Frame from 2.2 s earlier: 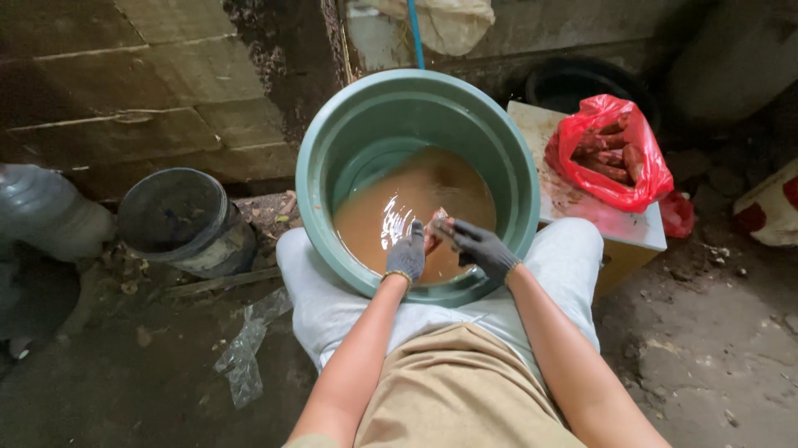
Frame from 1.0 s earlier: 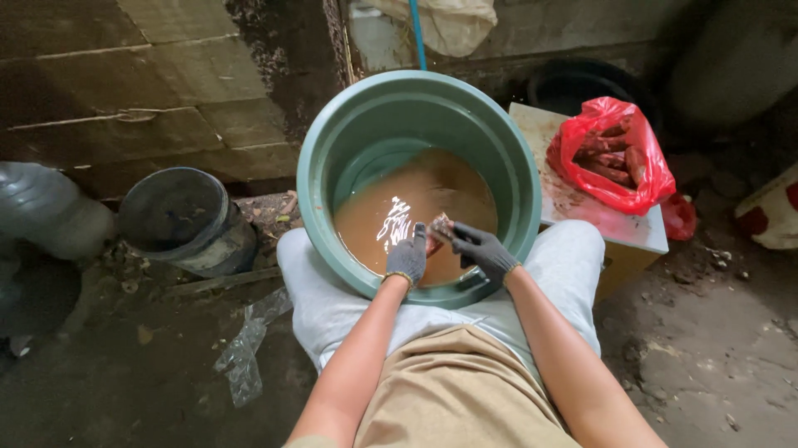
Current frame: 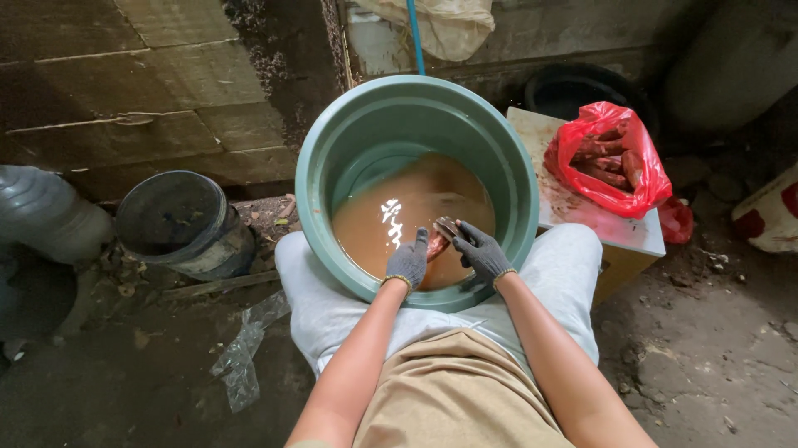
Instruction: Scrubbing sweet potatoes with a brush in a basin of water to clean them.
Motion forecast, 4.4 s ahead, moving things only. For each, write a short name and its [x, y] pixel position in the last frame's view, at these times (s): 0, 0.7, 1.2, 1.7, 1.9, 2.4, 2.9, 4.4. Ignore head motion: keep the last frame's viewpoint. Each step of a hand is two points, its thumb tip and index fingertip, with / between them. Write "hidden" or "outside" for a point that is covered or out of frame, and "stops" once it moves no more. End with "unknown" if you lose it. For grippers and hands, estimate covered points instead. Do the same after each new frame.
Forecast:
reddish sweet potato: [435, 244] [432, 247] [434, 247] [438, 246] [433, 247] [434, 245] [435, 244] [421, 217]
small scrub brush: [449, 230] [442, 236] [442, 236] [450, 230] [442, 240] [442, 234] [444, 237] [471, 220]
left hand: [429, 229]/[424, 259] [428, 229]/[422, 255] [430, 230]/[427, 256] [432, 232]/[428, 256] [430, 231]/[429, 255] [428, 229]/[427, 254] [429, 230]/[427, 252] [416, 224]/[413, 234]
right hand: [452, 239]/[456, 224] [449, 243]/[453, 230] [448, 243]/[452, 231] [452, 238]/[455, 226] [447, 245]/[451, 231] [449, 244]/[453, 228] [451, 244]/[452, 231] [483, 215]/[472, 230]

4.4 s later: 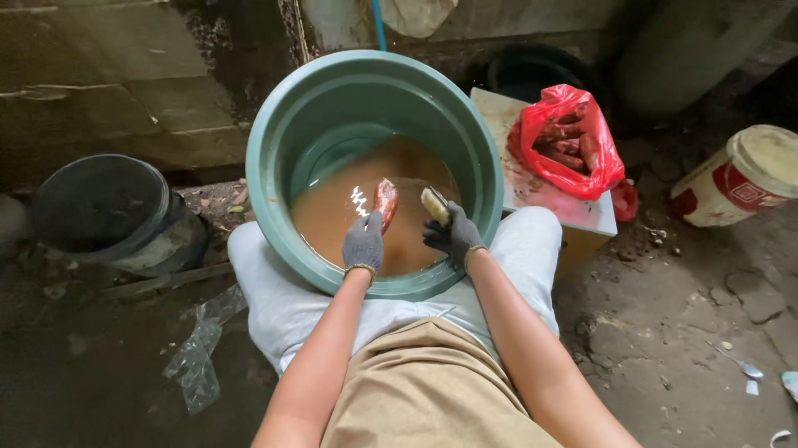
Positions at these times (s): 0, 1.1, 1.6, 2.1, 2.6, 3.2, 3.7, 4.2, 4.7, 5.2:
reddish sweet potato: [384, 203] hidden [385, 251] [390, 253] [390, 246] [388, 238] [391, 222] [386, 235] [394, 229] [391, 229]
small scrub brush: [435, 205] [409, 234] [412, 227] [410, 227] [409, 226] [418, 220] [416, 214] [404, 219] [399, 233] [408, 217]
left hand: [379, 211]/[376, 220] [371, 252]/[373, 257] [382, 251]/[375, 255] [381, 245]/[377, 254] [388, 249]/[374, 241] [397, 252]/[373, 246] [378, 228]/[400, 233] [379, 226]/[390, 244] [372, 226]/[383, 241] [385, 232]/[372, 232]
right hand: [447, 200]/[437, 215] [410, 244]/[424, 244] [408, 239]/[422, 240] [410, 242]/[422, 240] [409, 241]/[422, 239] [414, 235]/[431, 229] [416, 226]/[431, 229] [403, 237]/[411, 221] [404, 245]/[410, 224] [410, 230]/[422, 218]

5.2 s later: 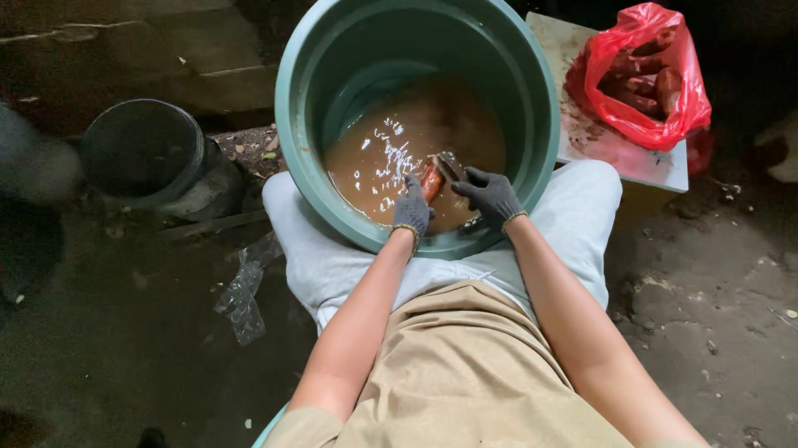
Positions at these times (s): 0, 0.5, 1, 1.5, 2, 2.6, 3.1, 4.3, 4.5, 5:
small scrub brush: [450, 169] [443, 186] [450, 173] [452, 168] [464, 162] [447, 179] [452, 171] [464, 161] [453, 169] [452, 169]
left hand: [423, 186]/[409, 184] [410, 171]/[416, 190] [429, 198]/[413, 180] [416, 169]/[426, 201] [425, 172]/[428, 200] [418, 167]/[425, 192] [425, 186]/[422, 179] [432, 176]/[430, 188] stops

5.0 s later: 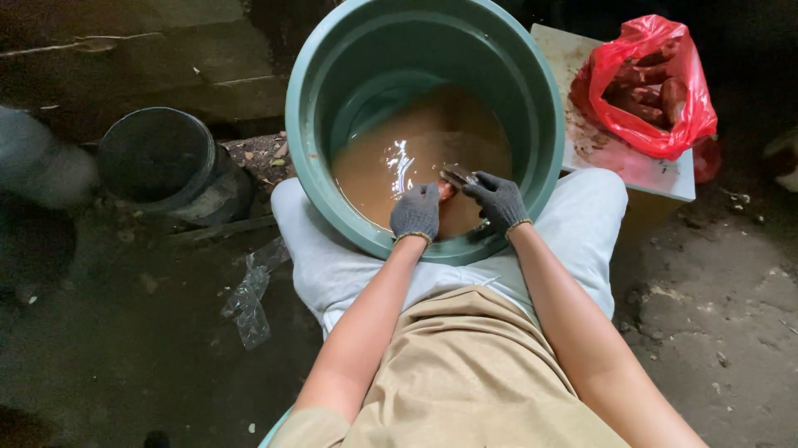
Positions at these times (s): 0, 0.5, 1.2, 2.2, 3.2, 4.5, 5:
reddish sweet potato: [444, 190] [455, 196] [432, 173] [449, 181] [442, 174] [438, 179] [450, 177]
small scrub brush: [458, 178] [468, 169] [457, 176] [471, 166] [452, 180] [468, 168] [475, 160]
left hand: [434, 185]/[432, 194] [447, 186]/[441, 198] [420, 176]/[421, 182] [435, 181]/[435, 186] [423, 172]/[425, 184] [427, 205]/[421, 184] [434, 201]/[434, 187]

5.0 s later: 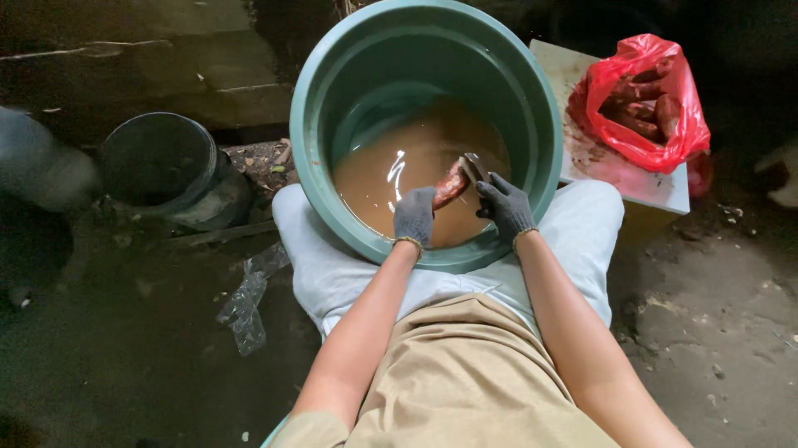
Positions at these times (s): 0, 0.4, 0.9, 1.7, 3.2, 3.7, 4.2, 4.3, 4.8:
reddish sweet potato: [449, 187] [448, 187] [446, 187] [464, 195] [436, 187] [437, 192] [435, 198] stops
small scrub brush: [474, 171] [475, 170] [474, 172] [493, 167] [465, 173] [461, 180] [457, 184] [443, 194] [443, 195]
left hand: [433, 210]/[433, 196] [430, 210]/[431, 197] [431, 209]/[430, 195] [440, 219]/[444, 198] [426, 212]/[420, 195] [424, 200]/[417, 194] [417, 187]/[423, 203] [419, 195]/[425, 205] [425, 196]/[422, 213]
right hand: [472, 185]/[483, 178] [476, 184]/[487, 177] [477, 187]/[484, 178] [499, 158]/[492, 175] [473, 191]/[478, 181] [463, 195]/[472, 182] [460, 198]/[471, 184] [451, 209]/[458, 193] [450, 210]/[459, 192]

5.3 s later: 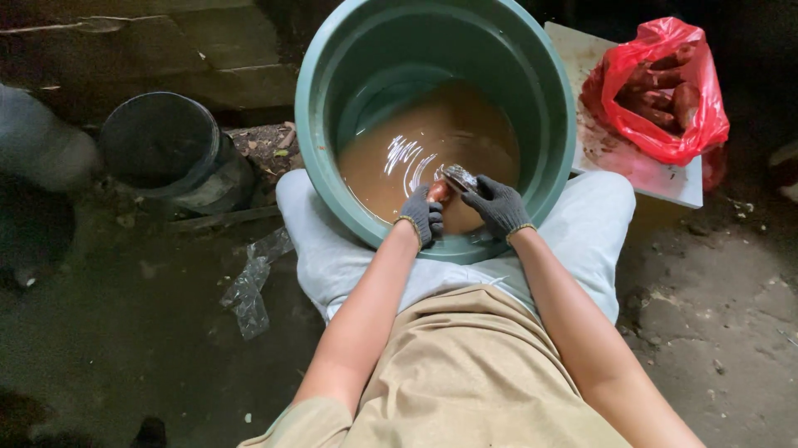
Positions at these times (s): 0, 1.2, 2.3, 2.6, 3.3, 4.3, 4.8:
reddish sweet potato: [438, 190] [432, 173] [446, 146] [458, 126] [461, 127] [426, 124] [421, 135]
small scrub brush: [459, 179] [464, 180] [488, 125] [498, 115] [493, 108] [444, 122] [448, 104]
left hand: [426, 184]/[428, 202] [430, 183]/[424, 189] [445, 152]/[429, 152] [447, 120]/[428, 137] [448, 138]/[432, 128] [435, 138]/[422, 152] [431, 149]/[412, 145]
right hand: [460, 194]/[475, 179] [464, 196]/[478, 199] [480, 136]/[499, 140] [489, 127]/[504, 135] [498, 111]/[494, 120] [458, 132]/[452, 114] [458, 120]/[457, 105]

